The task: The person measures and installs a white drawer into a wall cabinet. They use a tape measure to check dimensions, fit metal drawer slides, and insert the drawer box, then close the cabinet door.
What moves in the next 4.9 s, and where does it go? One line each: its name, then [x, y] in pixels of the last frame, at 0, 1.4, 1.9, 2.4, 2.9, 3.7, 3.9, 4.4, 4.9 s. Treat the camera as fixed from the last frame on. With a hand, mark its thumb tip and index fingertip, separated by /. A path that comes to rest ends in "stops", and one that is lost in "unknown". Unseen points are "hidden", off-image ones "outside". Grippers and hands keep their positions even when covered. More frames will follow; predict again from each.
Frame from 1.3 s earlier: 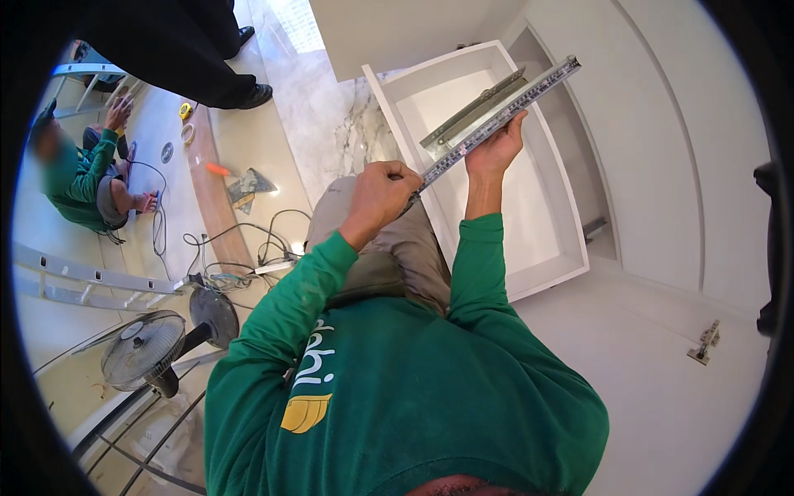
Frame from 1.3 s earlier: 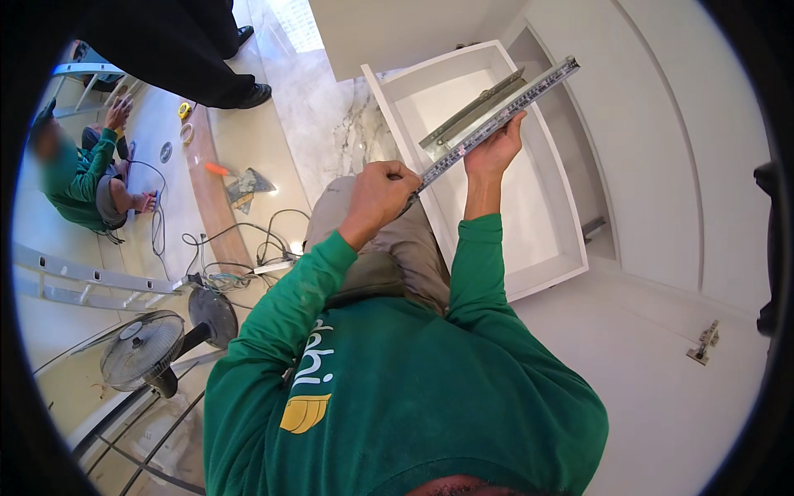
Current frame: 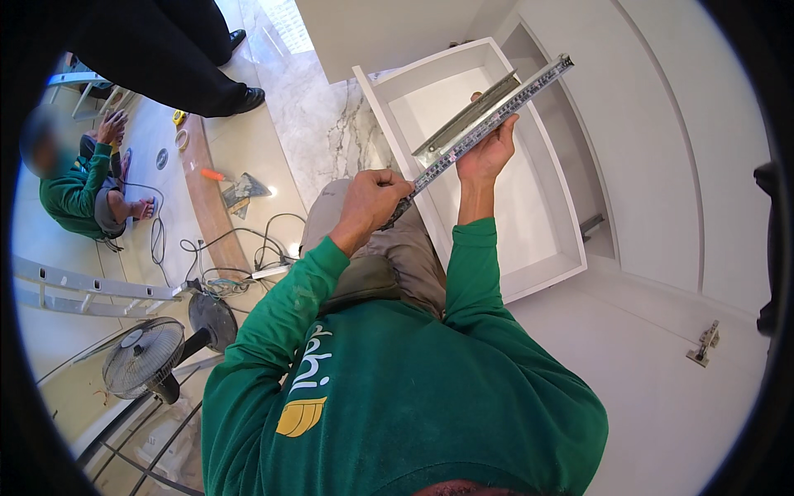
black tape measure: [396, 212] [399, 207] [401, 206] [401, 202] [398, 194] [340, 211] [331, 221] [347, 223] [332, 223]
metal drawer slide: [474, 118] [475, 114] [470, 118] [470, 116] [464, 113] [473, 134] [486, 146] [546, 118] [552, 102]
left hand: [407, 188]/[404, 195] [411, 182]/[410, 190] [413, 181]/[414, 187] [417, 172]/[418, 178] [416, 166]/[415, 173] [341, 186]/[346, 191] [332, 193]/[338, 201] [352, 196]/[355, 206] [340, 200]/[341, 209]
right hand: [518, 117]/[497, 92] [517, 113]/[493, 92] [515, 115]/[495, 91] [514, 113]/[491, 91] [503, 112]/[483, 91] [492, 132]/[472, 119] [491, 135]/[477, 133] [547, 117]/[535, 117] [554, 110]/[550, 116]

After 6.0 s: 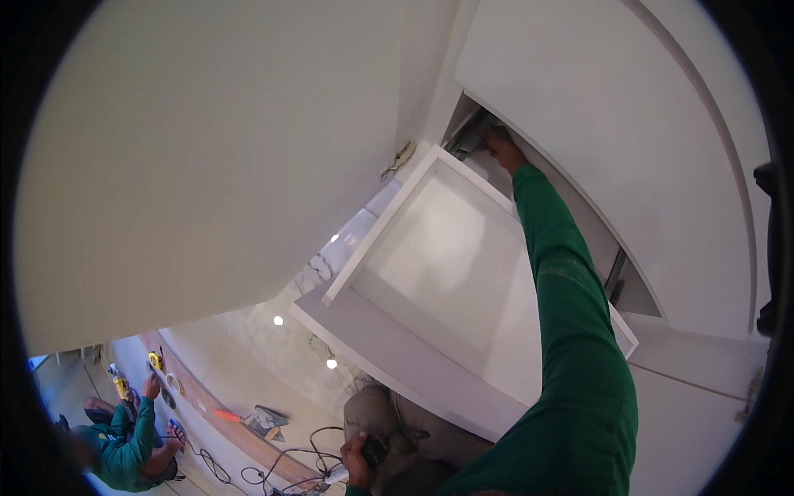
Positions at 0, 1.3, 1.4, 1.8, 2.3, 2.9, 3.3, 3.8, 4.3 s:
black tape measure: [373, 451] [362, 453] [363, 452] [366, 449] [386, 437] [408, 409] [409, 409] [406, 413] [414, 413]
white drawer box: [453, 285] [453, 285] [453, 285] [453, 285] [453, 285] [465, 306] [466, 308] [472, 317] [467, 308]
left hand: [362, 433]/[372, 438] [345, 432]/[355, 436] [345, 433]/[354, 436] [350, 430]/[360, 434] [386, 413]/[387, 412] [426, 381]/[409, 371] [427, 383]/[412, 374] [422, 386]/[407, 376] [431, 383]/[415, 375]
right hand: [478, 126]/[479, 131] [601, 298]/[612, 296] [599, 300]/[608, 299] [591, 291]/[600, 284] [588, 295]/[595, 292] [585, 292]/[590, 285] [585, 294]/[589, 289] [586, 301]/[588, 298] [588, 301]/[592, 299]

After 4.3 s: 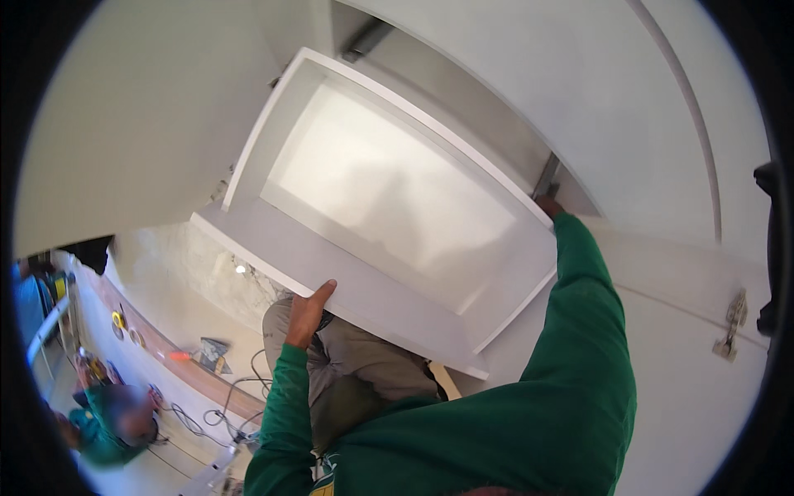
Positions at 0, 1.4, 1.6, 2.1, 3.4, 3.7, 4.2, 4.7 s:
black tape measure: [323, 319] hidden hidden [331, 325] [328, 274] [338, 270] [351, 274] [368, 288]
white drawer box: [378, 211] [377, 204] [368, 199] [353, 190] [383, 175] [393, 180] stops
short yellow pencil: hidden [385, 247] [403, 79] hidden [359, 278] [367, 275] [385, 267] [387, 267]
left hand: [332, 283]/[324, 280] [338, 283]/[334, 275] [338, 280]/[336, 271] [343, 290]/[343, 283] [325, 257]/[334, 253] [327, 255]/[341, 253] [326, 239]/[352, 253] [339, 248]/[372, 260]
right hand: [522, 208]/[530, 208] [363, 271]/[362, 254] [403, 80]/[400, 68] [377, 62]/[383, 53] [361, 293]/[359, 272] [359, 290]/[356, 275] [373, 289]/[376, 259] [374, 288]/[383, 262]

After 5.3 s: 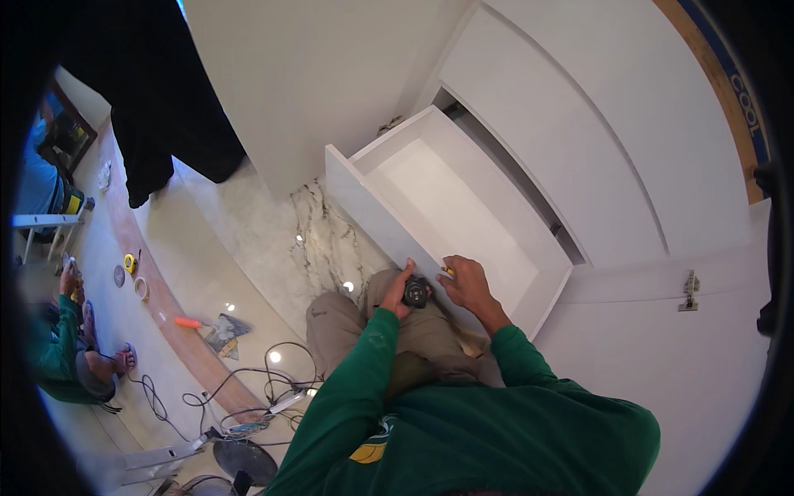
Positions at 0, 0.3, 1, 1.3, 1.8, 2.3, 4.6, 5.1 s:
black tape measure: [417, 291] [384, 287] [390, 267] [397, 263] [407, 263] [418, 258] [385, 178] [413, 151]
white drawer box: [449, 218] [463, 225] [470, 233] [468, 228] [461, 223] [460, 220] [467, 210] [488, 200]
short yellow pencil: [448, 270] [440, 277] [467, 305] [470, 312] [475, 311] [489, 304] [515, 275] [531, 245]
left hand: [410, 259]/[419, 273] [394, 244]/[399, 267] [414, 243]/[411, 257] [418, 240]/[417, 252] [424, 236]/[420, 242] [433, 232]/[424, 238] [425, 192]/[423, 182] [447, 162]/[450, 150]
right hand: [439, 278]/[445, 267] [436, 279]/[441, 272] [460, 319]/[466, 310] [468, 316]/[472, 308] [470, 315]/[477, 304] [477, 310]/[487, 301] [503, 281]/[516, 271] [518, 252]/[531, 240]

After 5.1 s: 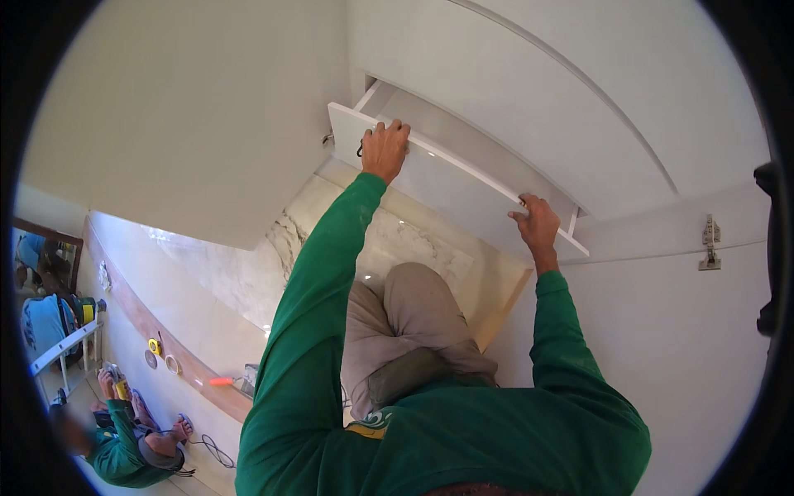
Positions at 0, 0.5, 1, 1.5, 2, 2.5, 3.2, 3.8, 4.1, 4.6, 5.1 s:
black tape measure: [362, 149] [391, 156] [416, 163] [408, 151] [359, 121] [366, 126] [363, 226] [204, 288] [208, 255] [229, 274] [305, 323]
white drawer box: [459, 171] [479, 165] [492, 166] [491, 162] [483, 154] [477, 158] [491, 168] stops
short yellow pencil: [522, 202] [534, 241] [558, 224] [554, 224] [580, 237] [583, 244] [539, 253] [470, 292] [465, 306] [453, 270] [448, 275]
white cabinet door: [186, 118] [186, 118] [186, 118] [186, 118] [186, 118] [186, 118] [186, 118] [186, 118] [160, 29] [166, 8] [389, 21]
left hand: [403, 146]/[400, 133] [425, 150]/[385, 132] [440, 135]/[392, 128] [431, 121]/[390, 118] [376, 97]/[347, 88] [387, 98]/[350, 89] [373, 202]/[368, 202] [190, 257]/[157, 248] [201, 223]/[167, 201] [221, 249]/[199, 235] [458, 326]/[457, 295]
right hand: [511, 213]/[522, 197] [523, 223]/[534, 232] [548, 204]/[554, 219] [544, 203]/[550, 218] [567, 222]/[581, 230] [572, 226]/[583, 237] [535, 245]/[532, 250] [465, 293]/[466, 299] [461, 307]/[464, 310] [447, 270]/[448, 271] [441, 278]/[445, 275]

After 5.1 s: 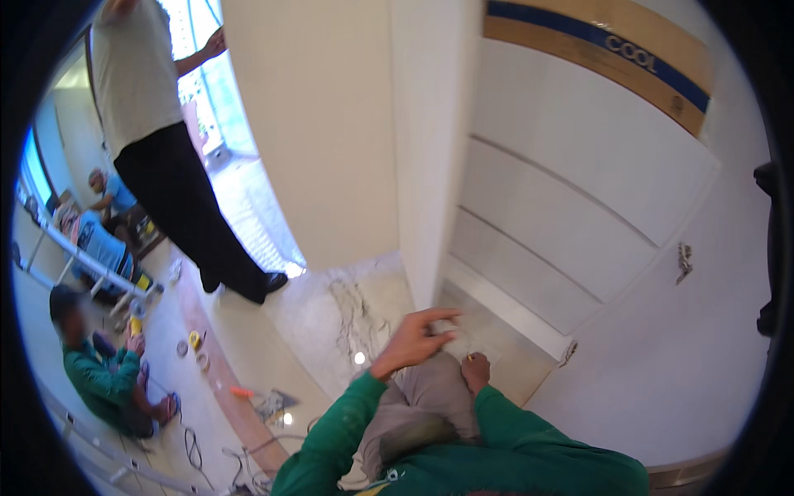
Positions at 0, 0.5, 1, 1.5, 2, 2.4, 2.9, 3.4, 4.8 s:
black tape measure: [352, 309] [441, 348] [587, 393] [528, 340] [485, 288] [467, 282] [383, 374] [389, 389] [395, 394]
short yellow pencil: [470, 357] [435, 353] [387, 390] [435, 388] [477, 383] [502, 407] [508, 430] hidden hidden
white cabinet door: [434, 149] [464, 74] stops
white cabinet door: [664, 353] [664, 353] [727, 323] [665, 207] [598, 173] [596, 162] stops
left hand: [454, 334]/[458, 314] [641, 459]/[632, 447] [618, 457]/[644, 413] [564, 338]/[545, 316] [505, 258]/[497, 248] [475, 250]/[469, 253] [379, 360]/[375, 371] [385, 374]/[391, 377] [391, 374]/[397, 370]
right hand: [463, 358]/[468, 358] [425, 353]/[427, 351] [374, 391]/[375, 386] [411, 415]/[408, 407] [467, 385]/[467, 381] [493, 406]/[494, 404] [497, 429]/[498, 436] [488, 451]/[488, 449] [489, 411]/[485, 418]

